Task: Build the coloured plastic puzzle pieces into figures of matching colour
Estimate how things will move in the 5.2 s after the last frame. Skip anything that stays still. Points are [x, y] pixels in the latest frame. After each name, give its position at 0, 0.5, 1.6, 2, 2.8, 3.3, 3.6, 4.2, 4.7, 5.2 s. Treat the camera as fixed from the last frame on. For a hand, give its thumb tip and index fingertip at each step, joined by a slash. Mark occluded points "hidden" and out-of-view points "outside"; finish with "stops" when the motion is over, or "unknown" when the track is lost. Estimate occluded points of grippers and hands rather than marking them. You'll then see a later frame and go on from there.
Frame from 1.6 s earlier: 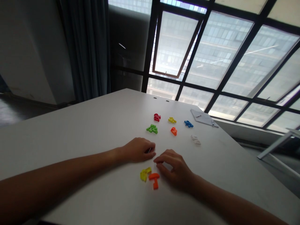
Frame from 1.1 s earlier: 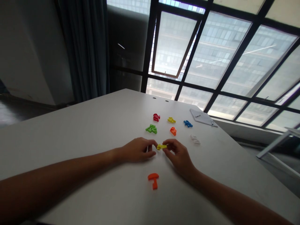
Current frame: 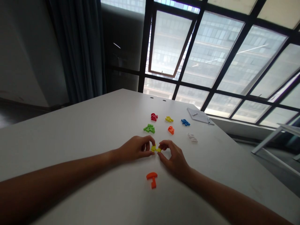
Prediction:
yellow plastic puzzle piece: [156, 149] [156, 148] [172, 122] stops
orange T-shaped puzzle piece: [152, 179] [152, 179] [152, 179] [152, 179] [158, 156] [158, 154] [166, 141] [170, 132] stops
left hand: [154, 154]/[153, 148] [154, 154]/[155, 146] [152, 152]/[154, 154] [151, 152]/[153, 154] [154, 163]/[157, 153] [155, 161]/[157, 153] [154, 157]/[158, 145] [152, 156]/[155, 155] [146, 122]/[150, 114] [147, 185]/[159, 153]
right hand: [160, 153]/[160, 146] [161, 153]/[160, 148] [176, 124]/[174, 124] [169, 122]/[167, 122] [162, 159]/[161, 148] [163, 159]/[162, 151] [172, 145]/[170, 144] [174, 140]/[171, 134] [186, 130]/[189, 113] [165, 187]/[163, 155]

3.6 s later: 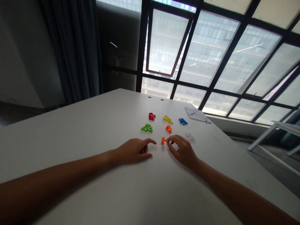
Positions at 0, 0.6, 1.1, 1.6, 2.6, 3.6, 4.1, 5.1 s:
orange T-shaped puzzle piece: [164, 141] [167, 132] stops
left hand: [151, 157]/[156, 145] [149, 156]/[153, 154] [143, 122]/[147, 113] [145, 185]/[156, 152] [147, 171]/[154, 157] [142, 159]/[137, 159] [144, 142]/[146, 135] [165, 114]/[163, 113]
right hand: [170, 145]/[167, 144] [172, 139]/[169, 133] [183, 129]/[186, 112] [163, 187]/[161, 154] [169, 165]/[166, 159] [174, 156]/[169, 152] [186, 138]/[185, 131] [165, 114]/[164, 115]

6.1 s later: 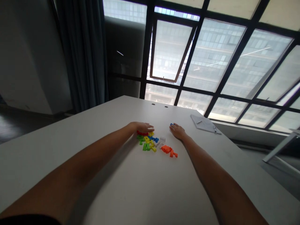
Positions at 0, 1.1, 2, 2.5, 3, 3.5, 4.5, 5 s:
pile of coloured puzzle pieces: [153, 144] [149, 145] [138, 141] [135, 135] [136, 133] [136, 134] [132, 135] [132, 135]
blue plastic puzzle piece: [172, 125] [155, 140] hidden hidden hidden hidden hidden hidden
left hand: [155, 131]/[154, 129] [151, 143]/[152, 139] [130, 125]/[135, 124] [148, 153]/[152, 141] [136, 139]/[137, 136] [134, 139]/[138, 136] [133, 132]/[129, 131] [132, 135]/[130, 126]
right hand: [170, 127]/[170, 126] [156, 152]/[157, 136] [162, 149]/[160, 141] [149, 148]/[148, 148] [169, 167]/[162, 162] [173, 165]/[165, 166] [170, 165]/[164, 165] [170, 165]/[165, 166]

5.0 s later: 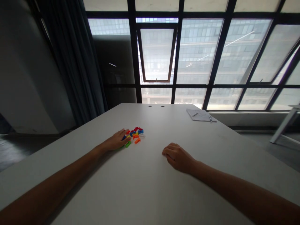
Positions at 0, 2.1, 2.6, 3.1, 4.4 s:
pile of coloured puzzle pieces: [132, 136] [122, 137] [123, 140] stops
left hand: [131, 136]/[128, 129] [139, 148]/[142, 144] [152, 163]/[157, 158] [154, 174]/[159, 151] [155, 172]/[159, 151]

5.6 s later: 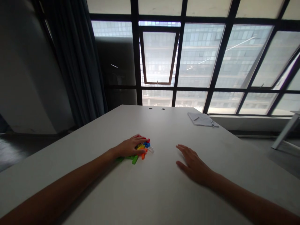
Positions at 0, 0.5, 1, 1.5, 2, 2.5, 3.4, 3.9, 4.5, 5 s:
pile of coloured puzzle pieces: [139, 150] [167, 167] [164, 181] [161, 186] stops
white plastic puzzle piece: [151, 150] [182, 169] [183, 171] [182, 164] [177, 161] [175, 166] [169, 172] stops
left hand: [145, 151]/[148, 140] [176, 173]/[177, 153] [169, 181]/[174, 158] [144, 152]/[147, 147] [145, 152]/[147, 149] [150, 153]/[151, 149] [161, 173]/[163, 164] [164, 177]/[165, 169] [163, 173]/[163, 168] [164, 174]/[162, 170]
right hand: [177, 163]/[176, 148] [178, 182]/[176, 150] [183, 185]/[174, 153] [184, 168]/[177, 155] [180, 163]/[179, 153] [176, 169]/[179, 158] [177, 174]/[174, 164] [176, 172]/[173, 162] [173, 175]/[172, 164] [173, 175]/[171, 166]

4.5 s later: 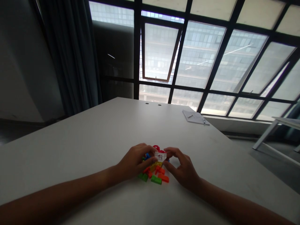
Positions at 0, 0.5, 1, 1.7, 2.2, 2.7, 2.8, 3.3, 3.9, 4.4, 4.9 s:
white plastic puzzle piece: [160, 156] [160, 157] [166, 144] [184, 139] stops
red plastic puzzle piece: [163, 153] [163, 153] [163, 153] [163, 153] [164, 153] [165, 151] [162, 152] [159, 154] [161, 155] [160, 155] [157, 148]
left hand: [156, 159]/[156, 155] [156, 159]/[155, 157] [155, 155]/[159, 144] [153, 156]/[157, 152] [152, 157]/[157, 153] [157, 160]/[159, 150] [158, 161]/[160, 148] [156, 159]/[158, 151] [157, 161]/[158, 154] [156, 160]/[158, 152] [154, 151]/[154, 143]
right hand: [165, 161]/[165, 152] [164, 162]/[163, 153] [171, 146]/[171, 143] [187, 140]/[184, 140] [169, 157]/[164, 154] [169, 156]/[169, 153] [167, 158]/[167, 154] [165, 161]/[165, 156] [166, 162]/[165, 158] [165, 163]/[165, 155] [168, 159]/[168, 149]

